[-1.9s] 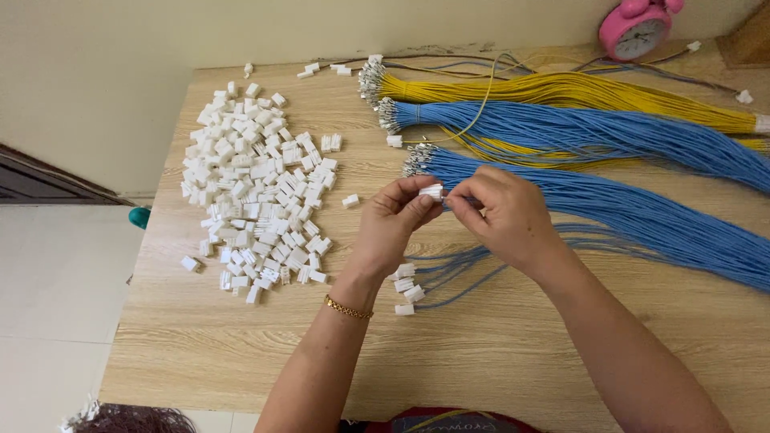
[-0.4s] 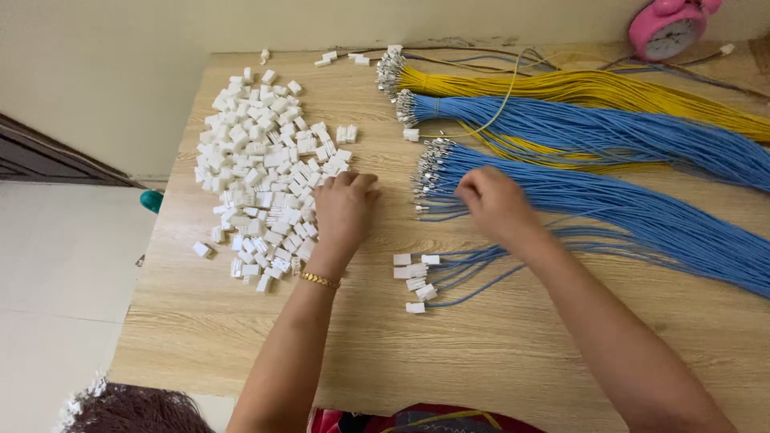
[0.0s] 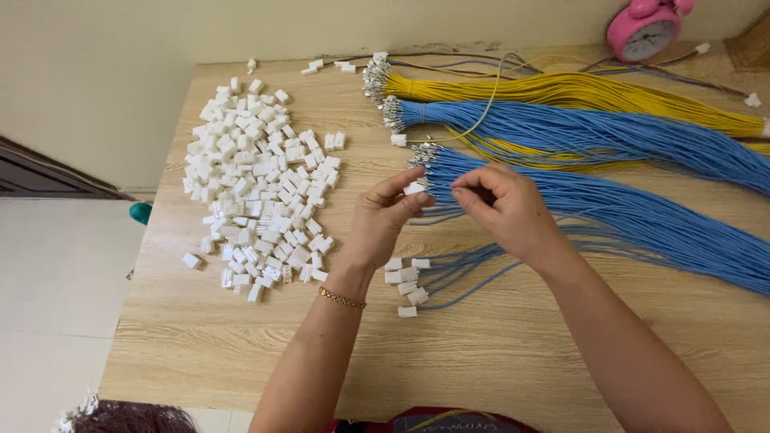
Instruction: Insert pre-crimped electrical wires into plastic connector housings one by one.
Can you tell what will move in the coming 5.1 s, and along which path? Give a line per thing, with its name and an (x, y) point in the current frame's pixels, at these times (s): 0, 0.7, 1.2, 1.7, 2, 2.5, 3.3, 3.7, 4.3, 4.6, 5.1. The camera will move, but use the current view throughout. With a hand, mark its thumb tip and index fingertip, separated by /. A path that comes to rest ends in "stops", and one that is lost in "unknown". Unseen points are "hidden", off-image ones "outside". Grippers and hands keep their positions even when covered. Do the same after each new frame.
white connector housing: (415, 188) (427, 190) (431, 192) (434, 196) (436, 195) (427, 254) (399, 245) hidden hidden hidden hidden
white connector housing: hidden hidden hidden hidden hidden hidden (384, 199) (421, 186) (421, 184) (427, 186) (430, 188)
blue crimped wire: (450, 190) (457, 191) (456, 194) (454, 199) (450, 200) (443, 255) (433, 242) hidden hidden hidden hidden
left hand: (423, 197)/(423, 172) (416, 192)/(425, 174) (420, 195)/(431, 178) (427, 199)/(438, 183) (428, 196)/(439, 184) (390, 239)/(393, 219) (380, 196)/(387, 187) (410, 188)/(419, 168) (411, 183)/(419, 167) (415, 186)/(418, 175) (421, 186)/(423, 176)
right hand: (456, 194)/(458, 190) (463, 199)/(467, 192) (459, 201)/(466, 191) (453, 209)/(460, 200) (450, 205)/(456, 202) (445, 260)/(442, 254) (445, 196)/(450, 193) (464, 197)/(467, 191) (457, 198)/(465, 196) (459, 198)/(467, 196) (450, 198)/(456, 196)

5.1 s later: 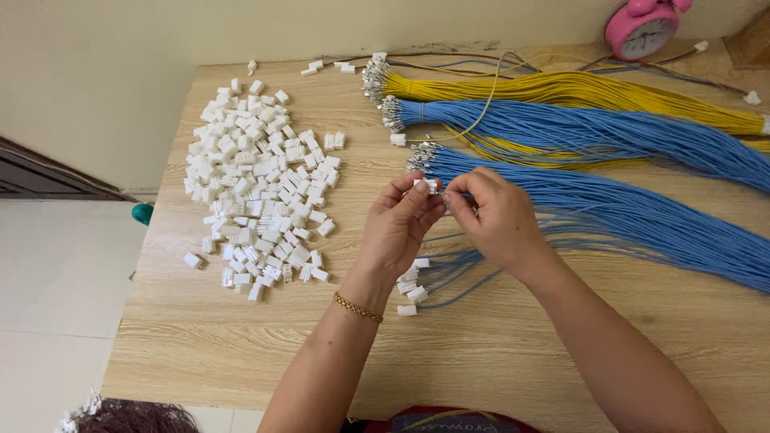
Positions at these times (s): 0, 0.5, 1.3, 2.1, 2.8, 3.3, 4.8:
white connector housing: (427, 186) (423, 203) (399, 257) hidden hidden hidden hidden
white connector housing: hidden hidden hidden (419, 188) (423, 189) (427, 193) (402, 245)
blue crimped wire: (445, 192) (439, 206) (429, 248) hidden hidden hidden hidden
blue crimped wire: hidden hidden (444, 206) (452, 190) (454, 191) (453, 197) (433, 247)
left hand: (418, 185)/(419, 175) (417, 198)/(414, 189) (323, 227)/(318, 223) (419, 194)/(422, 175) (412, 190)/(423, 178) (418, 193)/(427, 180) (322, 222)/(321, 209)
right hand: (447, 196)/(453, 194) (440, 211)/(443, 213) (448, 204)/(451, 205) (461, 195)/(463, 191) (460, 194)/(465, 195) (460, 200)/(466, 204) (430, 213)/(438, 207)

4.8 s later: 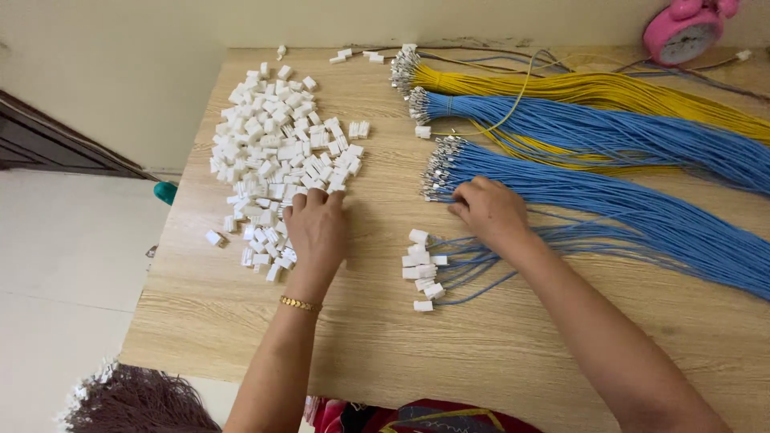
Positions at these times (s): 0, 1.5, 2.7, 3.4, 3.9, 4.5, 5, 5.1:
white connector housing: hidden (445, 182) (449, 217) (437, 248) stops
blue crimped wire: (450, 203) (475, 187) (462, 218) (458, 247) hidden hidden hidden hidden
blue crimped wire: hidden hidden hidden (455, 203) (461, 200) (468, 191) (477, 181) (477, 181)
pile of white connector housings: (282, 166) (282, 166) (282, 166) (282, 166) (286, 158) (301, 149) stops
left hand: (341, 210)/(340, 197) (437, 185)/(441, 170) (443, 219)/(445, 209) (335, 261)/(301, 216) (367, 241)/(295, 196) (419, 187)/(399, 158) (419, 173)/(417, 162) (417, 171)/(423, 159)
right hand: (450, 208)/(458, 203) (480, 194)/(486, 186) (467, 220)/(471, 221) (456, 206)/(463, 205) (463, 203)/(471, 201) (473, 197)/(476, 193) (485, 191)/(485, 183) (485, 189)/(486, 185)

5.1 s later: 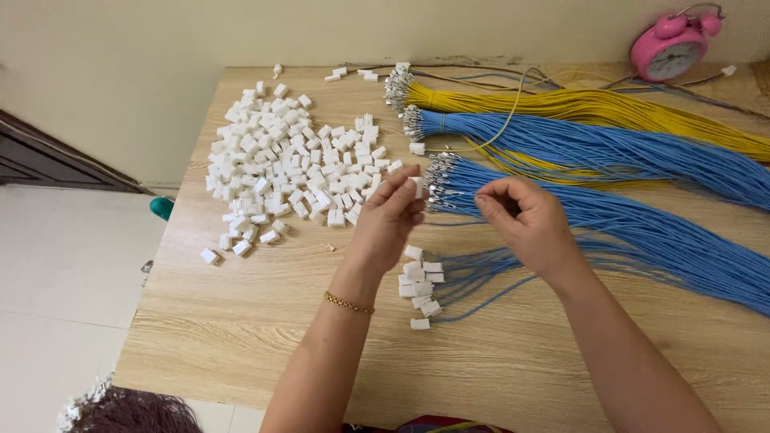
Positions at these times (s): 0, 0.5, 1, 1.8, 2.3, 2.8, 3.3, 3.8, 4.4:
white connector housing: (416, 186) (443, 188) (445, 189) (447, 206) (414, 241) stops
white connector housing: hidden hidden hidden hidden hidden (411, 191) (433, 189) (437, 189) (441, 195)
blue crimped wire: (472, 195) (470, 197) (470, 199) (459, 211) (442, 247) hidden hidden hidden hidden
blue crimped wire: hidden hidden hidden hidden (452, 212) (470, 190) (472, 191) (468, 194) (465, 201)
left hand: (412, 185)/(418, 173) (427, 182)/(438, 180) (429, 183)/(441, 181) (436, 202)/(443, 203) (394, 229)/(388, 215) (414, 200)/(411, 194) (419, 190)/(429, 182) (422, 187)/(435, 178) (428, 189)/(439, 183)
right hand: (479, 203)/(480, 199) (478, 204)/(481, 202) (476, 203)/(484, 203) (459, 216)/(465, 214) (450, 218)/(459, 215) (478, 198)/(477, 192) (480, 198)/(482, 195) (475, 198)/(477, 195) (470, 209)/(477, 204)

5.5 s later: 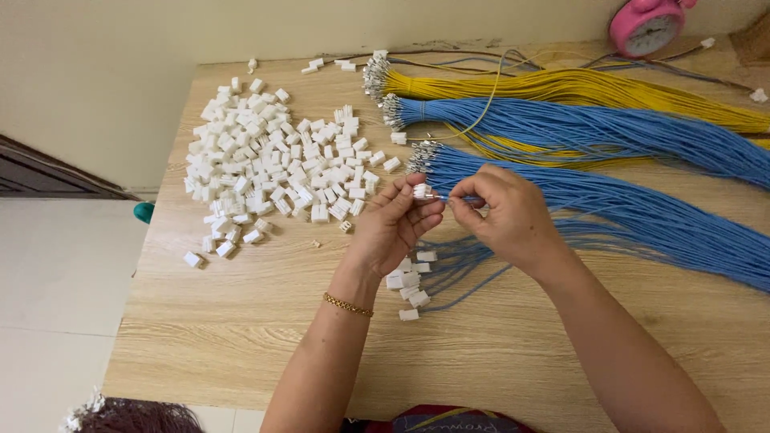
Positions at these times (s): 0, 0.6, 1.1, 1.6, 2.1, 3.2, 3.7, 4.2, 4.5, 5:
white connector housing: (422, 191) (429, 198) (401, 221) stops
white connector housing: (192, 259) (192, 259) (192, 259) (192, 259) (192, 259) hidden hidden (429, 175) (433, 178) (441, 180)
blue crimped wire: (446, 198) (444, 203) (428, 232) (428, 232) (428, 232) (428, 232) (428, 232) hidden hidden hidden
blue crimped wire: hidden hidden hidden (451, 199) (459, 189) (480, 199) (476, 196) (472, 185) (467, 191) (465, 191)
tiny plastic scrap: (316, 243) (316, 243) (322, 238) (328, 232) (300, 89) hidden hidden hidden hidden hidden
left hand: (405, 185)/(422, 177) (416, 192)/(429, 187) (346, 230)/(332, 218) (324, 231)/(319, 228) (300, 93)/(300, 86) (201, 247)/(174, 235) (283, 204)/(281, 191) (419, 177)/(428, 160) (425, 179)/(434, 161) (431, 181)/(439, 165)
right hand: (450, 204)/(456, 198) (438, 210)/(446, 203) (448, 233)/(446, 229) (453, 203)/(459, 198) (464, 194)/(467, 186) (483, 205)/(481, 197) (480, 204)/(481, 198) (479, 191)/(481, 190) (473, 195)/(476, 194) (468, 195)/(475, 195)

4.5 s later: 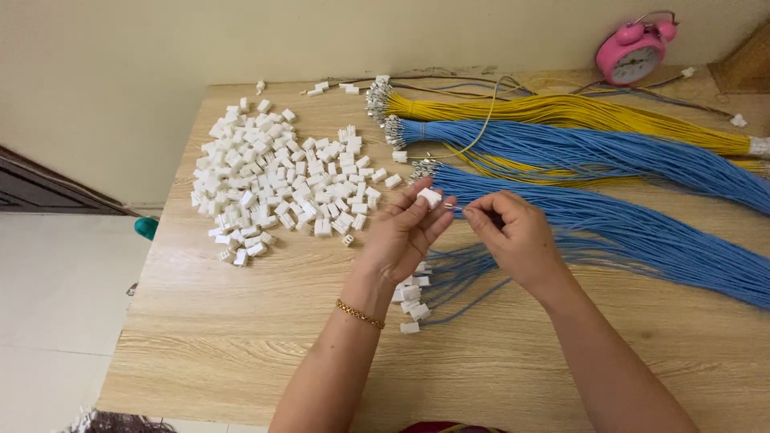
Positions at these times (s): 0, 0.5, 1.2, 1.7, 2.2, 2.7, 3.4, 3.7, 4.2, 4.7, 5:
white connector housing: (430, 197) (438, 199) (446, 209) (431, 266) stops
white connector housing: (392, 180) (392, 180) (392, 180) (392, 180) (393, 178) (402, 187) (417, 203) (426, 202) (423, 207) (418, 199) (422, 199)
blue crimped wire: (462, 209) (460, 210) (460, 217) (459, 258) hidden hidden hidden hidden hidden hidden hidden
blue crimped wire: hidden hidden hidden hidden hidden (434, 209) (454, 201) (451, 204) stops
left hand: (422, 198)/(430, 179) (428, 199)/(435, 184) (441, 210)/(445, 200) (398, 256)/(403, 255) (389, 187)/(388, 176) (384, 179)/(382, 168) (410, 208)/(416, 192) (412, 201)/(426, 184) (427, 209)/(435, 197) (406, 197)/(423, 186) (409, 198)/(424, 189)
right hand: (468, 214)/(471, 212) (463, 214)/(470, 214) (458, 219)/(466, 216) (450, 212)/(452, 209) (435, 217)/(440, 210) (436, 211)/(440, 207) (460, 211)/(460, 205) (458, 212)/(460, 209) stops

